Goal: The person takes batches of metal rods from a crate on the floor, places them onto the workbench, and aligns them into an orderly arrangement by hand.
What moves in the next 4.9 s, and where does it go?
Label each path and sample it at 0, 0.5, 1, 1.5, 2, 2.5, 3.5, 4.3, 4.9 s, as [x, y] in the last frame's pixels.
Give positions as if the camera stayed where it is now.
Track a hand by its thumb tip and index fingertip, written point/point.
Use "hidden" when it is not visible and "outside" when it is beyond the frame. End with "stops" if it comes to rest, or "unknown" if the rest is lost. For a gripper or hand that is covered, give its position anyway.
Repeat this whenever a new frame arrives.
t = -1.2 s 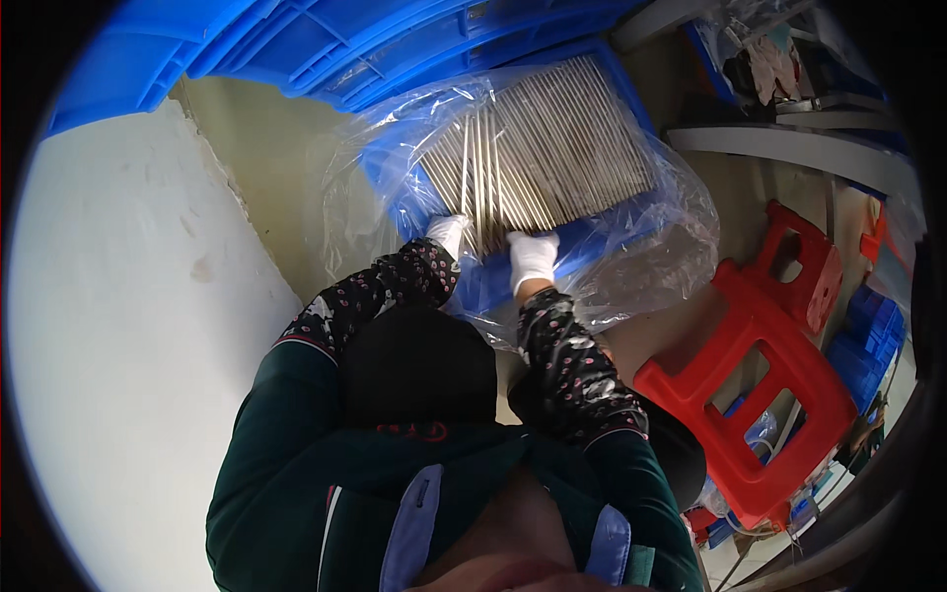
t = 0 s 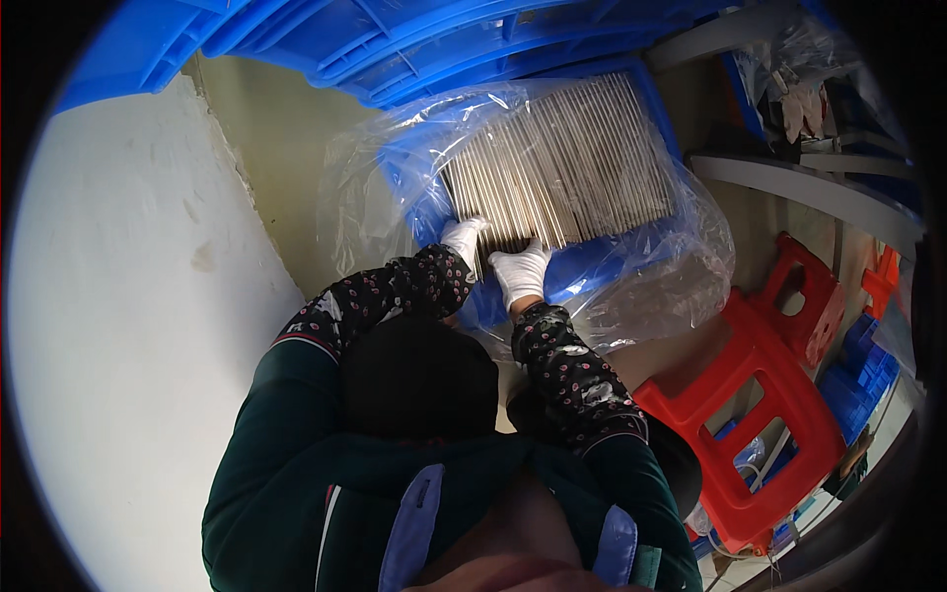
bundle of metal rods: [487, 192] [483, 202] [488, 203] [483, 219] [679, 480] hidden hidden outside outside
left hand: [484, 218]/[484, 220] [490, 214]/[495, 210] [487, 176]/[493, 178] [484, 196]/[495, 194] [694, 523]/[721, 473] unknown
right hand: [501, 254]/[535, 238] [500, 236]/[514, 231] [514, 200]/[499, 207] [486, 263]/[512, 218] [620, 553]/[668, 472] unknown

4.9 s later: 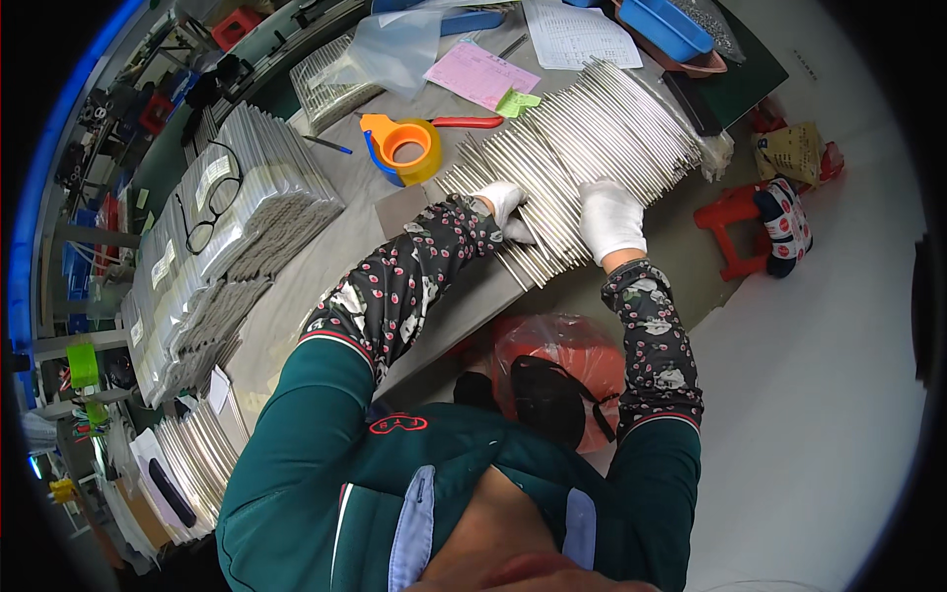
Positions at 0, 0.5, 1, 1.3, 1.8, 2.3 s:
bundle of metal rods: [521, 204] [496, 219] [473, 229] hidden hidden hidden
left hand: [524, 223]/[528, 211] [516, 245]/[509, 261] [460, 299]/[462, 278] outside outside outside
right hand: [594, 204]/[591, 198] [506, 255]/[519, 206] [488, 262]/[507, 214] [450, 347]/[447, 316] [368, 525]/[365, 520] [386, 575]/[383, 570]

